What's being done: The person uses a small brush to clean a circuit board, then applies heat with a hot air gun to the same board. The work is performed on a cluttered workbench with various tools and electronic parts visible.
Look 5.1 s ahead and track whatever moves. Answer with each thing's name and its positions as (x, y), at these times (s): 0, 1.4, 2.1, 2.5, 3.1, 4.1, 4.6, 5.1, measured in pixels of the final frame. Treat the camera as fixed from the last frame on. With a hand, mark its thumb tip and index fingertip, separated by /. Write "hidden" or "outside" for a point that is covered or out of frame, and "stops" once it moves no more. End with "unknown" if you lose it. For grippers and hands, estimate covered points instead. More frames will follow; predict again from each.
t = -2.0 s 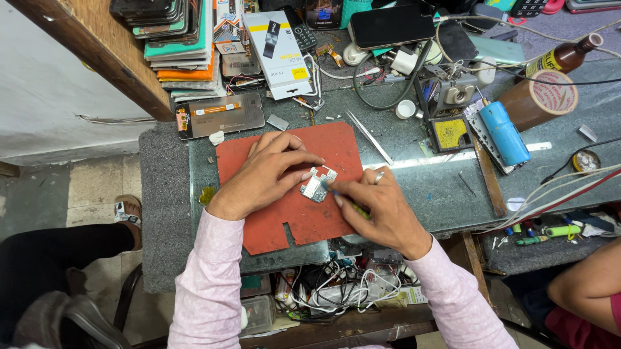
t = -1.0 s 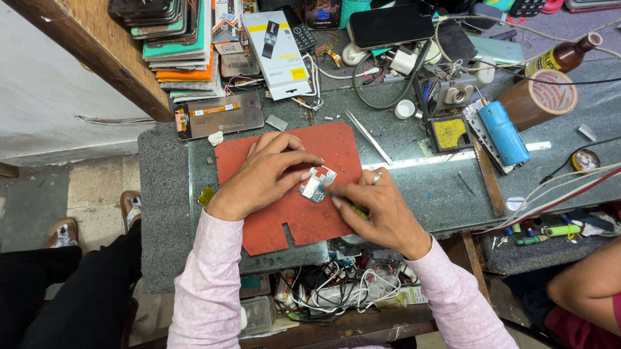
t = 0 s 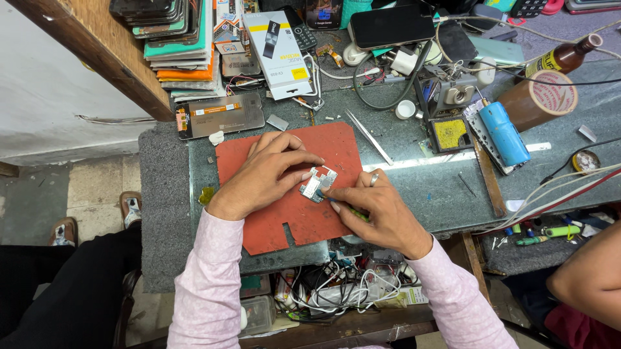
right hand: (337, 210)/(326, 194) (340, 199)/(332, 184) (340, 198)/(333, 183) (338, 206)/(326, 189) (338, 204)/(328, 187) (338, 201)/(331, 187) (341, 197)/(334, 180) (336, 210)/(325, 194)

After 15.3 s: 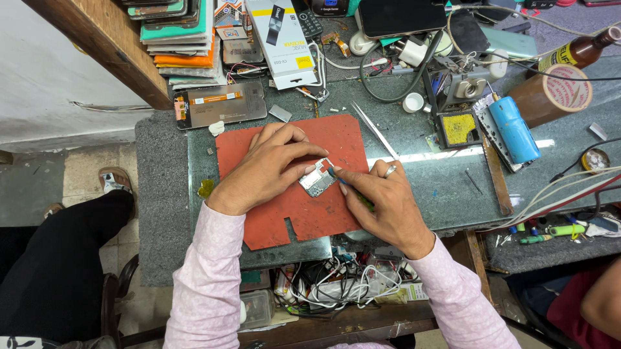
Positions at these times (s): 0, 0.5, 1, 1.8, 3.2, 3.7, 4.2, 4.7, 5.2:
small phone circuit board: (318, 177) (318, 178) (319, 178) (318, 177) (318, 178) (318, 178) (317, 179) (314, 190) (316, 194)
small green and blue brush: (357, 194) (357, 194) (353, 201) (354, 198) (357, 194) (357, 194) (354, 191) (358, 203) (353, 219)
left hand: (313, 172)/(322, 156) (313, 172)/(323, 155) (314, 172)/(323, 156) (315, 173)/(323, 157) (315, 173)/(322, 157) (314, 173)/(321, 156) (314, 173)/(320, 158) (313, 210)/(313, 166) (318, 192)/(309, 171)
right hand: (343, 193)/(335, 174) (343, 192)/(336, 174) (341, 197)/(333, 177) (343, 193)/(334, 174) (343, 193)/(336, 172) (344, 191)/(336, 170) (343, 187)/(336, 165) (352, 197)/(348, 175) (343, 215)/(341, 193)

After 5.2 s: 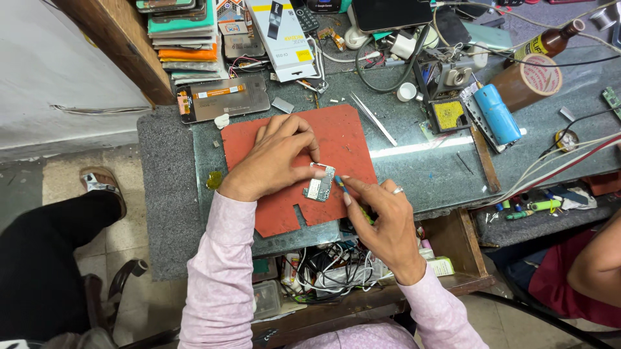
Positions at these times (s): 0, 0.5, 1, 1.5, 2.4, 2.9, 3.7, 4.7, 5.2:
small phone circuit board: (319, 182) (318, 183) (326, 170) stops
small green and blue brush: (357, 203) (361, 211) (364, 197) (351, 193) (338, 185) (340, 187) (346, 196) (343, 182) (341, 179)
left hand: (320, 179)/(311, 160) (315, 170)/(308, 158) (318, 160)/(305, 151) (319, 161)/(310, 149) (321, 168)/(313, 151) stops
right hand: (347, 199)/(345, 178) (351, 208)/(350, 185) (355, 197)/(355, 173) (339, 193)/(338, 169) (336, 191)/(329, 164) (338, 193)/(331, 167) (343, 198)/(337, 173) (339, 185)/(334, 162) (338, 181)/(332, 157)

